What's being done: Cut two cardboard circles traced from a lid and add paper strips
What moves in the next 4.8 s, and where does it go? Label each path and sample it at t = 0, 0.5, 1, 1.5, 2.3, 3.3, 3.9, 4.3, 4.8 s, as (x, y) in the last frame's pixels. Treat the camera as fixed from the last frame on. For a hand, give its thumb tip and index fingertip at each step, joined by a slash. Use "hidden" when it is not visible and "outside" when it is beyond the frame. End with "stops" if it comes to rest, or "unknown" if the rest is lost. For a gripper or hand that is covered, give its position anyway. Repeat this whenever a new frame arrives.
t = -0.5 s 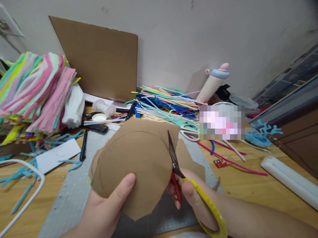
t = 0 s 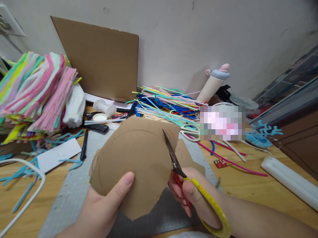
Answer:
round brown cardboard piece: (134, 164) (134, 163) (135, 164) (133, 162) (136, 164) (133, 164) (136, 167) (136, 168) (137, 157)
scissors with red and yellow handles: (187, 184) (186, 181) (187, 183) (186, 181) (188, 180) (187, 180) (189, 180) (189, 181) (182, 179)
left hand: (134, 167)/(120, 150) (135, 166)/(120, 147) (135, 166)/(122, 149) (132, 165)/(119, 145) (136, 166)/(122, 147) (135, 164)/(121, 143) (136, 167)/(122, 146) (135, 167)/(125, 146) (133, 156)/(130, 143)
right hand: (186, 183)/(180, 197) (189, 179)/(173, 191) (186, 181)/(177, 197) (187, 179)/(184, 195) (189, 181)/(174, 192) (189, 186)/(184, 194) (188, 179)/(184, 198) (188, 179)/(189, 196) (178, 179)/(178, 191)

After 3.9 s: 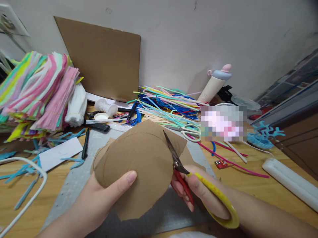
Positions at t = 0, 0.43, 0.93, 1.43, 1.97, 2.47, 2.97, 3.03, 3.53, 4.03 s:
round brown cardboard piece: (137, 167) (137, 167) (138, 156) (139, 165) (139, 167) (138, 166) (139, 167) (140, 168) (139, 168) (136, 167)
scissors with red and yellow handles: (190, 180) (190, 181) (182, 179) (185, 181) (184, 182) (185, 180) stops
left hand: (137, 166)/(123, 145) (136, 166)/(126, 146) (135, 155)/(131, 143) (139, 160)/(133, 148) (140, 162)/(135, 150) (139, 161)/(133, 147) (140, 162)/(134, 150) (140, 162)/(135, 150) (140, 163)/(132, 147) (136, 161)/(129, 147)
right hand: (189, 178)/(184, 197) (189, 179)/(190, 196) (179, 178)/(178, 191) (186, 181)/(170, 192) (183, 179)/(176, 195) (180, 178)/(185, 196) unknown

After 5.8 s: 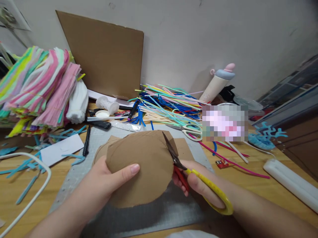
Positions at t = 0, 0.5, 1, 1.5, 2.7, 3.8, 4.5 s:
round brown cardboard piece: (141, 168) (141, 168) (141, 168) (137, 168) (141, 175) (133, 157) (132, 161)
scissors with red and yellow handles: (189, 175) (188, 177) (188, 178) (186, 177) (189, 182) (181, 178) (187, 181)
left hand: (144, 162)/(138, 152) (145, 162)/(138, 152) (143, 163)/(136, 152) (139, 162)/(131, 148) (143, 169)/(135, 157) (142, 161)/(135, 147) (148, 167)/(131, 147)
right hand: (187, 179)/(177, 185) (187, 183)/(179, 190) (185, 179)/(181, 191) (183, 179)/(190, 189) (186, 185)/(181, 193) (177, 171)/(170, 188) (184, 170)/(173, 192)

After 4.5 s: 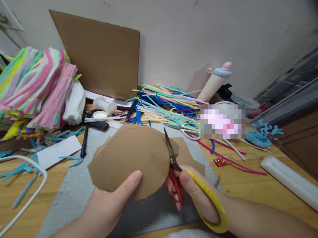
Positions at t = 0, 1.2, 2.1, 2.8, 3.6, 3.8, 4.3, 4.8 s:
round brown cardboard piece: (130, 162) (131, 162) (130, 163) (132, 166) (134, 169) (133, 169) (131, 166) (132, 155)
scissors with red and yellow handles: (184, 180) (187, 179) (186, 180) (188, 178) (189, 183) (188, 182) (187, 178) (178, 175)
left hand: (145, 168)/(128, 148) (144, 170)/(126, 147) (141, 168)/(126, 146) (140, 164)/(123, 146) (142, 168)/(123, 147) (140, 167)/(122, 146) (139, 165)/(124, 142) (130, 156)/(126, 142)
right hand: (181, 169)/(171, 192) (190, 179)/(172, 189) (185, 175)/(186, 197) (189, 175)/(173, 193) (186, 183)/(178, 194) (186, 180)/(180, 197) (184, 173)/(185, 195) (177, 171)/(172, 189)

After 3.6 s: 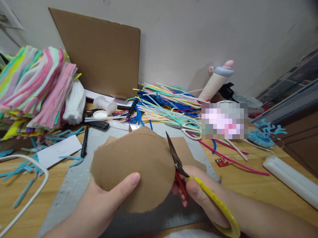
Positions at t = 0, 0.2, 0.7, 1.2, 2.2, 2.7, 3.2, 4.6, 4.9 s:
round brown cardboard piece: (134, 169) (133, 169) (131, 167) (132, 155) (133, 164) (133, 162) (134, 166) (138, 172) (137, 172)
scissors with red and yellow handles: (190, 184) (189, 183) (188, 179) (180, 176) (187, 174) (185, 179) (188, 184) stops
left hand: (143, 169)/(124, 147) (140, 168)/(122, 146) (140, 165)/(124, 142) (131, 157)/(126, 142) (136, 156)/(133, 146) (139, 159)/(127, 145) (139, 162)/(123, 143) (141, 169)/(130, 159) (141, 169)/(129, 159)
right hand: (188, 184)/(179, 195) (188, 182)/(181, 198) (185, 174)/(186, 196) (178, 172)/(173, 189) (188, 156)/(170, 201) (189, 172)/(168, 193) (188, 183)/(176, 201) (189, 182)/(176, 197) (188, 183)/(181, 200)

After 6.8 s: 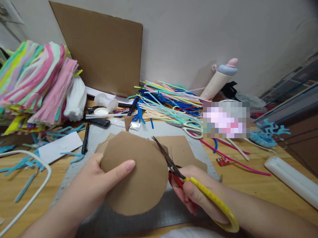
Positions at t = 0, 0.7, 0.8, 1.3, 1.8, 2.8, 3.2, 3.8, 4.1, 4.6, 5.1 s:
round brown cardboard piece: (134, 173) (133, 152) (134, 156) (138, 161) (138, 162) (140, 164) (139, 166) (137, 157) (136, 160) (132, 160) (136, 164)
scissors with red and yellow handles: (187, 186) (182, 177) (185, 178) (188, 182) (188, 182) (189, 181) (188, 179) (187, 176) (183, 177) (187, 177) hidden
left hand: (138, 162)/(133, 161) (137, 154)/(127, 138) (141, 156)/(130, 142) (142, 159)/(137, 151) (143, 161)/(137, 150) (145, 163)/(140, 154) (145, 164)/(139, 157) (135, 156)/(133, 144) (139, 154)/(133, 145) (137, 156)/(129, 150) (140, 157)/(134, 152)
right hand: (185, 183)/(187, 202) (181, 176)/(176, 191) (187, 177)/(172, 190) (191, 186)/(169, 193) (190, 182)/(177, 194) (192, 190)/(168, 188) unknown

